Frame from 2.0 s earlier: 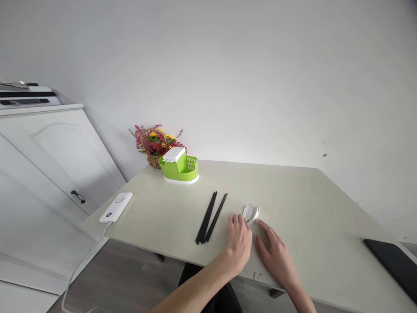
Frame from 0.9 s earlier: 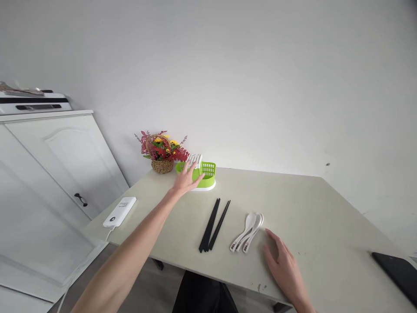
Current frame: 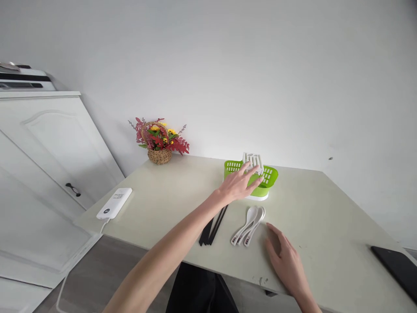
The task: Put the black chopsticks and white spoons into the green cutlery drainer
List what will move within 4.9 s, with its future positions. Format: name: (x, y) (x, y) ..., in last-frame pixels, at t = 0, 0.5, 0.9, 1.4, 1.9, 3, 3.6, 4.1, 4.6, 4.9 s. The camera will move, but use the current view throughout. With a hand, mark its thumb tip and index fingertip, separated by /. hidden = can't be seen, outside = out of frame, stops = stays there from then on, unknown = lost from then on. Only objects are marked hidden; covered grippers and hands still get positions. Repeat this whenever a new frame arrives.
pair of black chopsticks: (205, 232) (205, 232) (205, 232) (203, 218) (199, 219) (198, 198) (228, 196) (233, 203) stops
left hand: (261, 180)/(259, 166) (214, 194)/(212, 196) (215, 203)/(212, 203) (213, 203)/(211, 203) (207, 206)/(205, 205) (200, 204)/(200, 207) (232, 198)/(233, 197) (236, 208)/(237, 206) (235, 213)/(234, 213) (233, 214)/(234, 212)
right hand: (268, 239)/(268, 226) (268, 239)/(268, 227) (267, 239)/(268, 227) (270, 237)/(270, 226) (268, 200)/(266, 184) (259, 208)/(257, 191) (237, 188)/(236, 184) (235, 190)/(242, 200) (237, 183)/(241, 191) (238, 181)/(243, 193)

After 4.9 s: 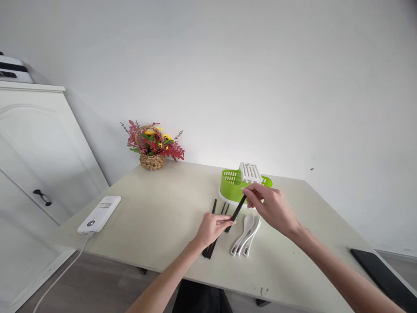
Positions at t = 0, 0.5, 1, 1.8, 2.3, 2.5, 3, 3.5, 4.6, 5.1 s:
pair of black chopsticks: (237, 211) (250, 159) (237, 169) stops
pair of black chopsticks: (210, 228) (210, 228) (210, 228) (204, 219) (220, 200) (227, 197) (237, 213) (242, 205) (211, 193) (213, 202)
left hand: (236, 223)/(235, 222) (201, 209)/(202, 211) (205, 217)/(205, 222) (202, 222)/(201, 223) (216, 206)/(215, 210) (229, 207)/(227, 210) (238, 223)/(235, 222) (238, 226)/(235, 227) (208, 207)/(209, 207) (210, 211)/(211, 212)
right hand: (244, 190)/(248, 201) (271, 136)/(271, 145) (239, 151)/(241, 156) (229, 187)/(221, 186) (249, 191)/(242, 187) (242, 181)/(240, 173) (242, 191)/(246, 202) (249, 177)/(257, 186) (214, 178)/(218, 181) (215, 195)/(212, 195)

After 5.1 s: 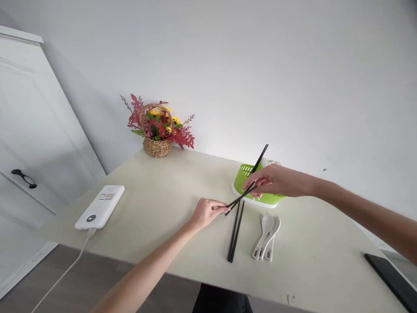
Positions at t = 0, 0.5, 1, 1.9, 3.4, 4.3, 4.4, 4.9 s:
pair of black chopsticks: (238, 199) (231, 195) (220, 187) (211, 177) (233, 190) (235, 191) (236, 192) (238, 193)
left hand: (229, 208)/(229, 208) (228, 207)/(228, 209) (223, 201)/(223, 204) (216, 194)/(216, 194) (227, 204)/(227, 205) (229, 207)/(229, 208) (230, 208)/(230, 209) (230, 212)/(229, 212)
right hand: (252, 194)/(243, 193) (230, 189)/(231, 190) (213, 259)/(210, 257) (231, 187)/(229, 186) (239, 183)/(238, 187) (238, 193)/(240, 192) stops

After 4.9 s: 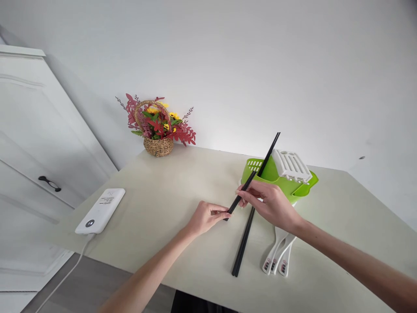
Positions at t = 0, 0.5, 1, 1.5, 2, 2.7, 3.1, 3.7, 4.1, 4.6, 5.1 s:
pair of black chopsticks: (240, 195) (243, 197) (303, 120) (265, 154) (275, 153) stops
pair of black chopsticks: (244, 241) (244, 241) (244, 241) (244, 241) (244, 241) (244, 238) (234, 234) (235, 212) (237, 200) (231, 192) (231, 200)
left hand: (233, 216)/(233, 216) (233, 217)/(233, 216) (232, 213)/(230, 220) (231, 212)/(229, 221) (232, 212)/(229, 221) (230, 212)/(229, 218) (230, 211)/(228, 221) (233, 216)/(230, 221) (222, 207)/(218, 220) (223, 207)/(231, 212) (231, 217)/(234, 216)
right hand: (238, 194)/(240, 197) (255, 172)/(257, 184) (336, 81)/(330, 96) (265, 134)/(269, 143) (275, 141)/(273, 141) (263, 221)/(251, 223) (245, 215)/(238, 216) (241, 208)/(245, 210) (245, 197)/(246, 201) (236, 177)/(240, 190) (234, 182)/(240, 195)

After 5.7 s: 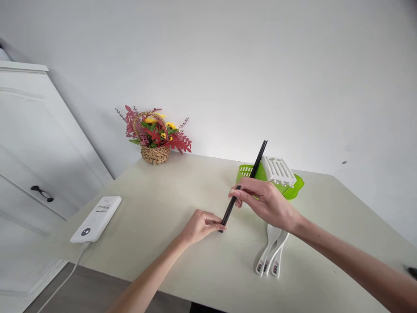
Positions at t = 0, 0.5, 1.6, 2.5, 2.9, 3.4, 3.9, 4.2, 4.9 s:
pair of black chopsticks: (230, 208) (231, 205) (243, 198) (251, 165) (255, 157) stops
white spoon: (268, 247) (268, 247) (268, 247) (268, 247) (268, 247) (268, 247) (268, 247) (268, 241) (238, 222)
left hand: (228, 229)/(227, 227) (227, 226)/(223, 226) (226, 226)/(225, 227) (222, 219)/(222, 226) (224, 219)/(223, 228) (227, 217)/(225, 226) (250, 221)/(249, 218) (283, 227)/(273, 212) (261, 214)/(266, 208)
right hand: (234, 193)/(238, 205) (237, 189)/(239, 202) (263, 166)/(264, 175) (253, 144)/(256, 150) (270, 167)/(269, 169) (299, 230)/(296, 230) (301, 229)/(297, 228) (303, 228)/(298, 228) (304, 228)/(297, 228)

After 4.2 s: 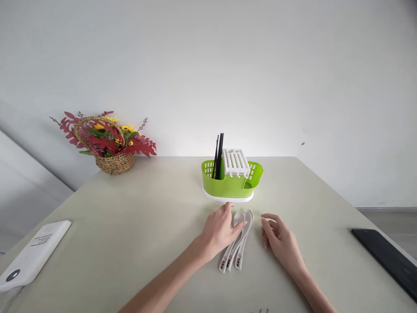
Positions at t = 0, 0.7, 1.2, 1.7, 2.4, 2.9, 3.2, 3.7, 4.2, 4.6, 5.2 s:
white spoon: (231, 241) (203, 226) (216, 179) (207, 153) (219, 177) stops
white spoon: (244, 240) (244, 240) (244, 240) (244, 240) (244, 240) (244, 240) (249, 238) (260, 246) (263, 247) (217, 196) (203, 167)
left hand: (245, 223)/(236, 209) (225, 213)/(231, 206) (219, 184)/(223, 173) (206, 150)/(199, 139) (222, 182)/(221, 173) (208, 195)/(202, 185) (203, 196)/(203, 194) (206, 202)/(208, 206) (267, 230)/(267, 222) (216, 187)/(215, 185) (200, 167)/(203, 162)
right hand: (262, 220)/(260, 220) (263, 221)/(259, 220) (262, 222)/(258, 221) (261, 222)/(257, 222) (260, 222)/(257, 223) (261, 221)/(260, 219) (256, 216)/(256, 220) (265, 219)/(262, 221) (275, 222)/(272, 223) (287, 218)/(285, 201) (284, 227)/(287, 219)

